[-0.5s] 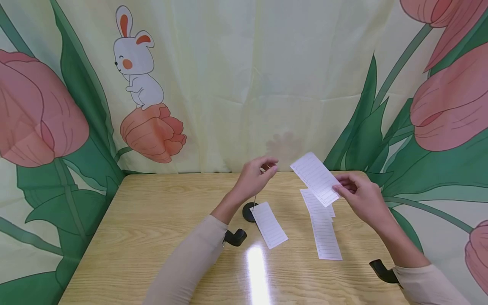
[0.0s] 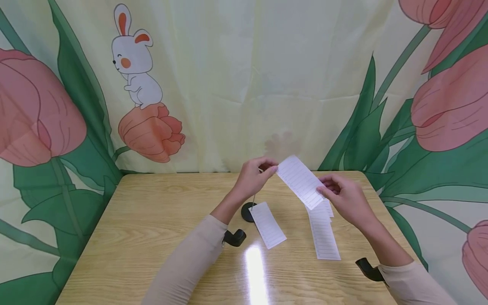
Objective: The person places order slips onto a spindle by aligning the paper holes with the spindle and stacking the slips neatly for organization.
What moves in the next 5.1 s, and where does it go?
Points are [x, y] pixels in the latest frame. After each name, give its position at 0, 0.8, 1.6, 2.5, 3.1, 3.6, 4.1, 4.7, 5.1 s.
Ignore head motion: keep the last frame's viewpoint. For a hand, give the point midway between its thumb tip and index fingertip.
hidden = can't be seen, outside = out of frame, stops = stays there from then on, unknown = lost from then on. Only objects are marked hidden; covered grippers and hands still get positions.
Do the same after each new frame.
white lined order slip: [302, 182] [286, 191] [276, 203] [276, 205] [275, 205] [275, 206] [272, 213] [270, 218] [268, 222]
left hand: [281, 168] [270, 174] [261, 187] [259, 191] [259, 190] [259, 191] [257, 196] [256, 201] [255, 205]
right hand: [321, 186] [304, 198] [292, 209] [292, 211] [292, 211] [291, 212] [286, 219] [282, 224] [281, 227]

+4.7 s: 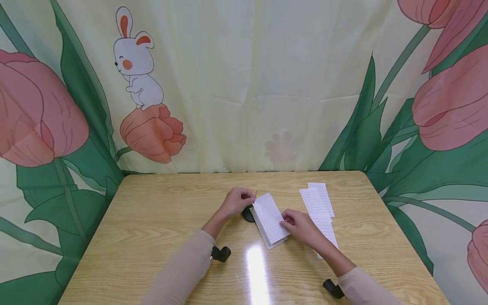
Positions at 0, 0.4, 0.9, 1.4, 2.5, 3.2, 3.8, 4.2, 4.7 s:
left hand: [257, 201] [256, 205] [255, 208] stops
right hand: [283, 224] [281, 227] [281, 229] [282, 229] [325, 225] [336, 235] [342, 238] stops

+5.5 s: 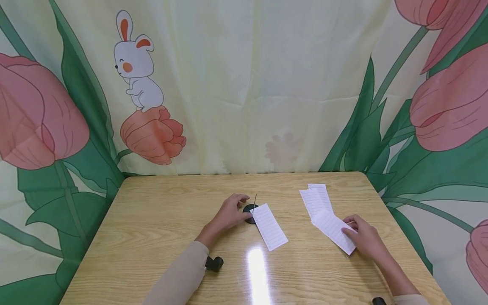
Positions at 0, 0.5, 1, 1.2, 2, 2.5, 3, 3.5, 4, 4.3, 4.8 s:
white lined order slip: [334, 231] [338, 213] [329, 194] [321, 189] [293, 179] [286, 181] [279, 192] [277, 200] [278, 202] stops
left hand: [254, 207] [253, 198] [257, 183] [260, 178] [268, 173] [265, 174] [261, 180] [260, 188] [260, 191] stops
right hand: [348, 228] [351, 213] [342, 193] [335, 186] [306, 176] [297, 176] [290, 190] [288, 198] [288, 201] stops

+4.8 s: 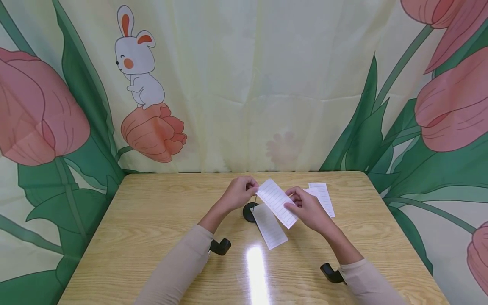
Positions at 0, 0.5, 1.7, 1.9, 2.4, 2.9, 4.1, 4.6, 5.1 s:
white lined order slip: [278, 203] [275, 210] [269, 224] stops
white lined order slip: [314, 193] [314, 193] [314, 193] [314, 193] [314, 193] [314, 193] [316, 206] stops
left hand: [260, 191] [260, 195] [256, 205] [256, 206] [256, 208] [255, 206] [255, 212] stops
right hand: [288, 202] [285, 208] [279, 224] [279, 224] [279, 225] [287, 220] [327, 211] stops

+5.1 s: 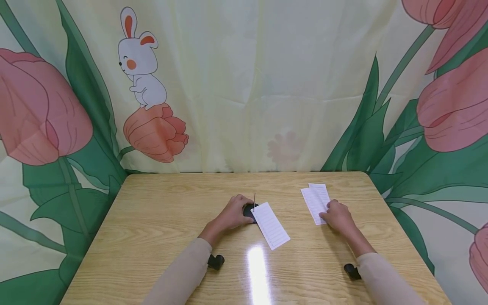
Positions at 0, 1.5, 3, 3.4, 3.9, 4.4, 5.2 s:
white lined order slip: [316, 205] [322, 197] [294, 181] [287, 184] [281, 188] [278, 196] [277, 198]
left hand: [257, 212] [253, 202] [262, 167] [266, 170] [264, 175] [261, 183] [259, 190]
right hand: [329, 212] [336, 200] [310, 182] [302, 186] [295, 191] [292, 196] [292, 197]

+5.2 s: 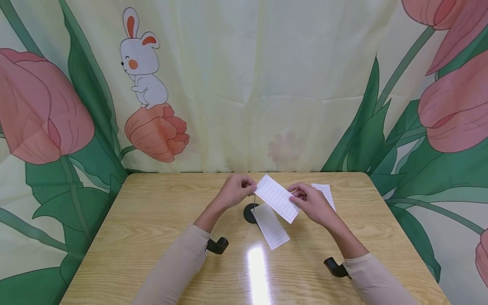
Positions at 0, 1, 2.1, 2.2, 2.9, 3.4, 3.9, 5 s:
white lined order slip: [278, 198] [277, 200] [274, 214] [273, 216] [270, 225] stops
left hand: [259, 190] [259, 192] [257, 199] [257, 200] [257, 208] [256, 209] [255, 207] [256, 213]
right hand: [292, 197] [292, 198] [286, 217] [285, 219] [283, 229] [283, 231] [288, 225] [333, 205]

